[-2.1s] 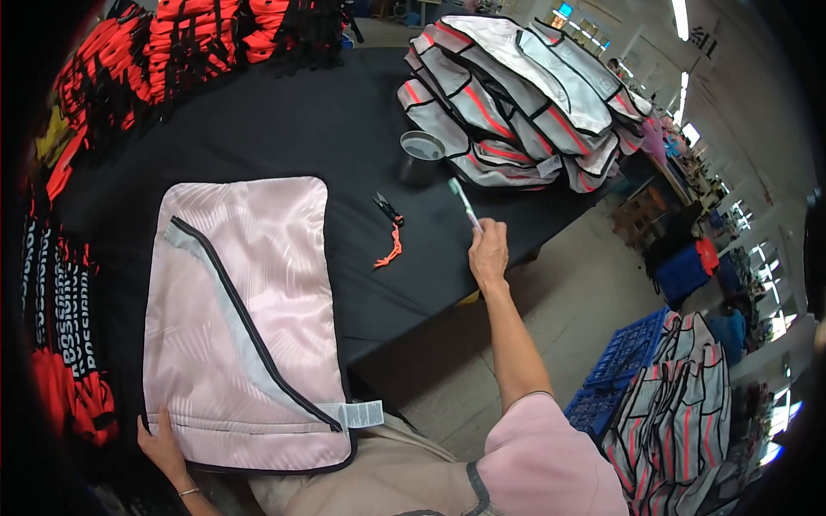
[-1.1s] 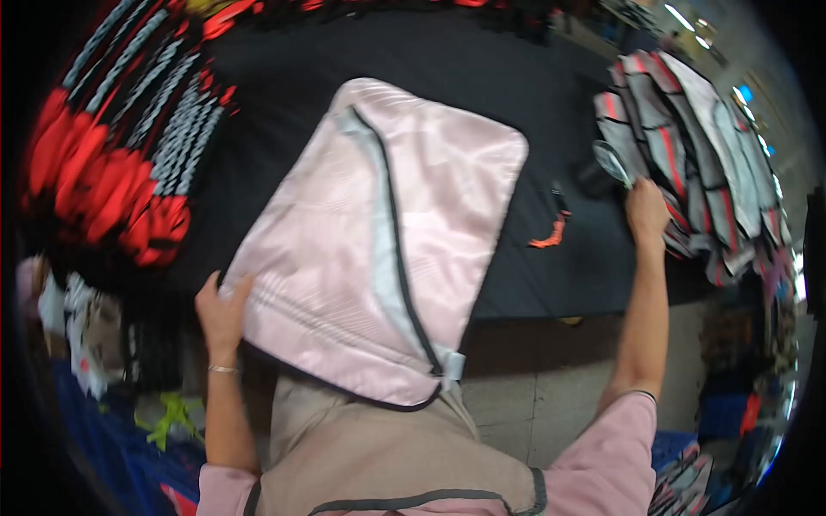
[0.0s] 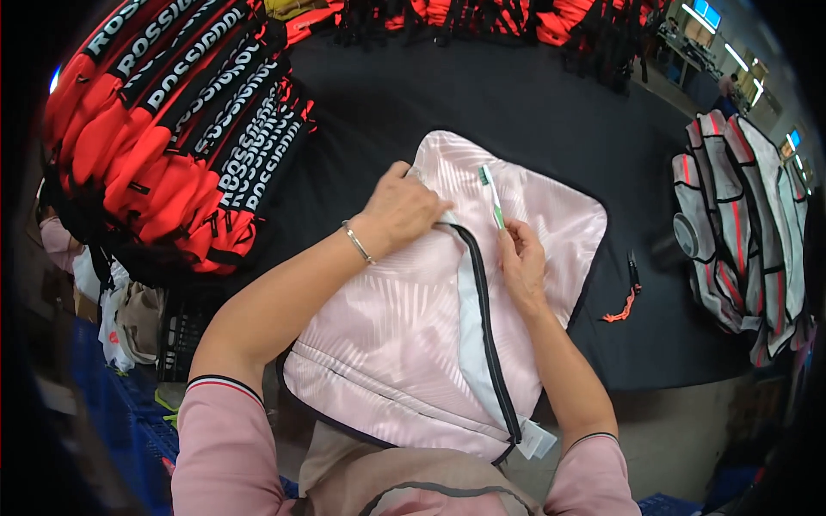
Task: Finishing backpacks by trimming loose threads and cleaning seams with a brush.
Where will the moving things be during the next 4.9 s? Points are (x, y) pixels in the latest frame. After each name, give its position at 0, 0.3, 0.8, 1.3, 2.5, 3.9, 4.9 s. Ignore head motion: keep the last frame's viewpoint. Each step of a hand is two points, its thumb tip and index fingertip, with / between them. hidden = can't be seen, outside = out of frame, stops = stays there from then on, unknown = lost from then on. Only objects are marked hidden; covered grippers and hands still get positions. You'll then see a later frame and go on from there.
red Rossignol backpack with pale pink lining: (439, 294) (440, 295) (443, 293) (441, 299) (451, 313) (440, 330) (441, 337)
green and white toothbrush: (497, 209) (475, 211) (438, 206) (471, 262) (485, 350) (509, 404) (528, 414)
left hand: (440, 215)/(424, 211) (410, 193)/(389, 180) (404, 208)/(406, 202) (395, 219)/(393, 208) (408, 266)/(418, 258) (424, 398)/(458, 401) (415, 393)/(449, 399)
right hand: (499, 231)/(498, 224) (486, 235)/(486, 224) (455, 219)/(453, 214) (489, 284)/(485, 270) (503, 383)/(502, 366) (545, 426)/(534, 407) (556, 433)/(548, 415)

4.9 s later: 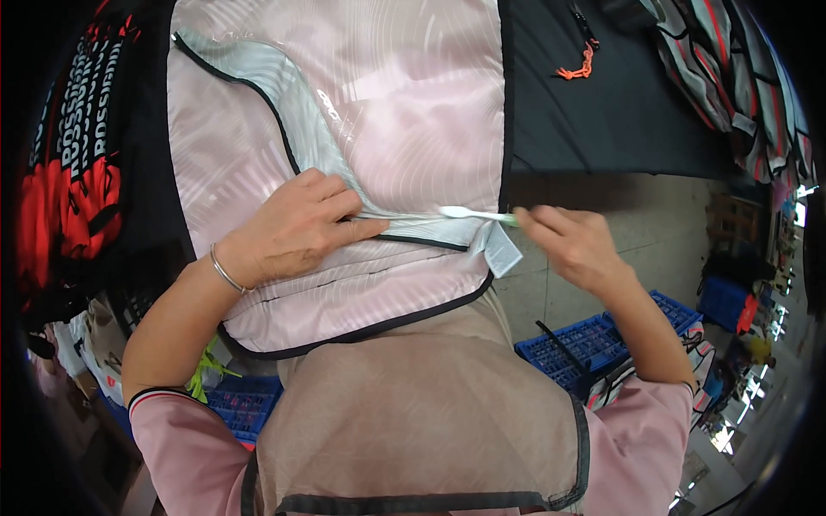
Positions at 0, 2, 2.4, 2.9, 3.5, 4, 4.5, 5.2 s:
red Rossignol backpack with pale pink lining: (346, 148) hidden (289, 18) (289, 33) (284, 64) (333, 103) (347, 110) (334, 113)
green and white toothbrush: (497, 217) (676, 25) (650, 16) (665, 27) outside (227, 64) (210, 86) (271, 110)
right hand: (540, 238)/(523, 215) (684, 43)/(686, 37) (664, 20)/(660, 22) (679, 42)/(676, 45) (664, 9)/outside (264, 71)/(249, 56) (251, 103)/(231, 82) (306, 109)/(286, 104)

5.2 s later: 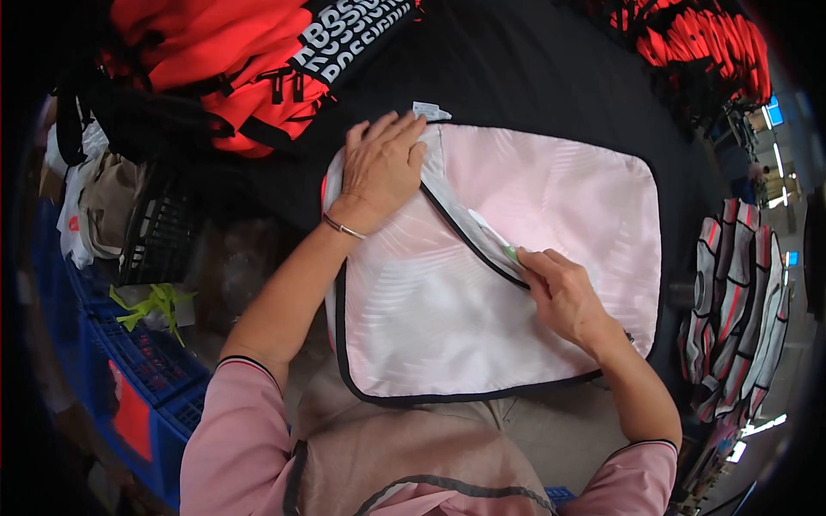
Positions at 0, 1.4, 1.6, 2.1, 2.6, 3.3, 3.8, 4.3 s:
red Rossignol backpack with pale pink lining: (497, 258) (495, 277) (498, 276) (492, 271) (495, 270) (485, 235) (482, 250) (486, 247)
green and white toothbrush: (503, 244) (580, 320) (579, 324) (597, 361) (577, 342) (581, 286) (587, 370) (576, 359)
left hand: (421, 147)/(422, 118) (410, 259)/(428, 256) (409, 258)/(426, 256) (555, 400)/(589, 346) (525, 378)/(560, 370) (556, 359)/(574, 357) (539, 368)/(561, 372) (543, 366)/(559, 371)
right hand: (529, 270)/(519, 253) (594, 340)/(592, 323) (600, 354)/(596, 333) (616, 382)/(612, 371) (589, 370)/(589, 355) (594, 312)/(592, 297) (596, 406)/(604, 382) (576, 406)/(589, 378)

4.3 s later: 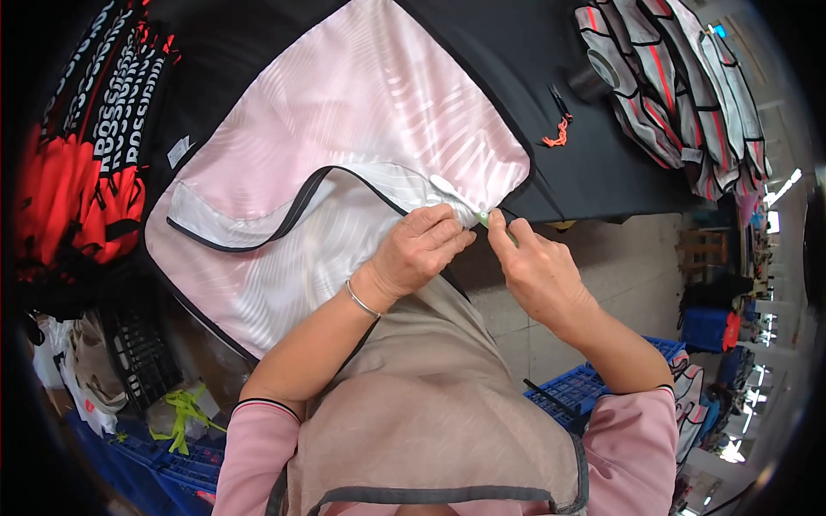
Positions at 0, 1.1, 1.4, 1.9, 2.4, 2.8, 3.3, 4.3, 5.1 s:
red Rossignol backpack with pale pink lining: (336, 174) (329, 178) (325, 184) (326, 181) (312, 197) (314, 201) (327, 156) (276, 90) (388, 49)
green and white toothbrush: (475, 212) (466, 191) (474, 197) (501, 208) (458, 158) (356, 165) (489, 40) (589, 122) (605, 137)
left hand: (453, 241)/(470, 235) (451, 245)/(456, 240) (449, 248)/(457, 242) (452, 251)/(456, 249) (468, 260)/(465, 248) (471, 258)/(465, 248) (413, 223)/(432, 209) (238, 187)/(246, 160) (484, 97)/(464, 91)
right hand: (518, 259)/(506, 221) (501, 222)/(488, 197) (511, 218)/(500, 206) (528, 225)/(508, 199) (477, 168)/(456, 153) (370, 160)/(341, 156) (518, 80)/(515, 54) (576, 106)/(575, 88) unknown

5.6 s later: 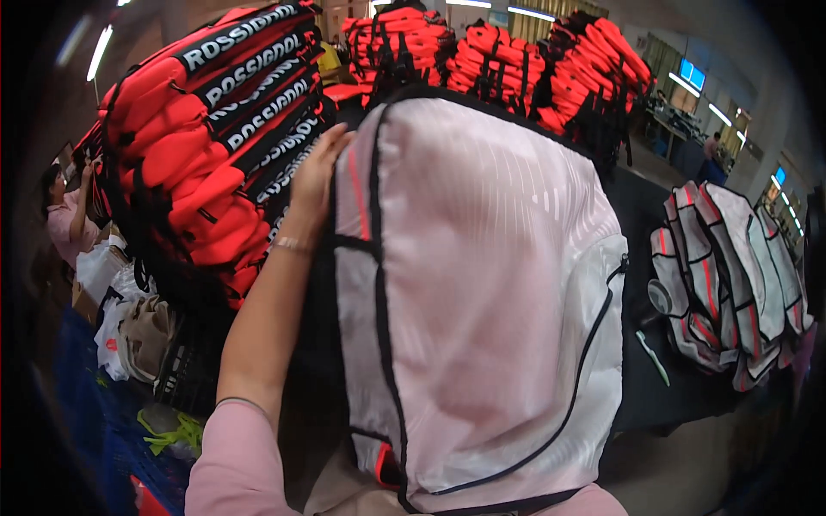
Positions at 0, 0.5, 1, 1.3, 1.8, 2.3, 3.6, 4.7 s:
red Rossignol backpack with pale pink lining: (480, 303) (474, 313) (474, 335) (431, 336) (361, 335) (318, 422) (287, 433) (265, 481)
left hand: (327, 133)/(344, 126) (360, 163)/(377, 156) (364, 280)/(378, 271) (319, 349)/(328, 338) (383, 441)/(386, 427) (342, 448)/(345, 440) (243, 381)/(245, 390) (278, 410)/(276, 399)

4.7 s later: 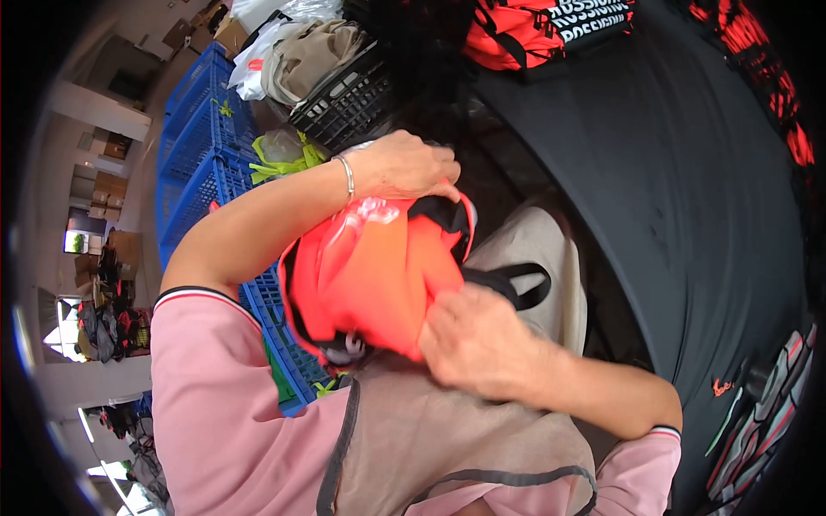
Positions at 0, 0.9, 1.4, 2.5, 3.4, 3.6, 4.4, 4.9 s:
red Rossignol backpack with pale pink lining: (381, 264) (491, 233) (465, 238) (521, 267) (600, 287) (640, 311) (606, 256) (604, 270)
left hand: (445, 183)/(447, 170) (318, 161)/(321, 161) (338, 177)/(333, 176) (340, 92)/(365, 96) (653, 257)/(650, 234) (686, 221)/(691, 198) (690, 197)/(712, 196) (678, 206)/(698, 203)
right hand: (439, 358)/(446, 349) (602, 346)/(603, 340) (571, 363)/(575, 361) (625, 294)/(635, 291) (588, 341)/(628, 306) (604, 378)/(613, 375) (649, 296)/(652, 291) (686, 262)/(708, 246)

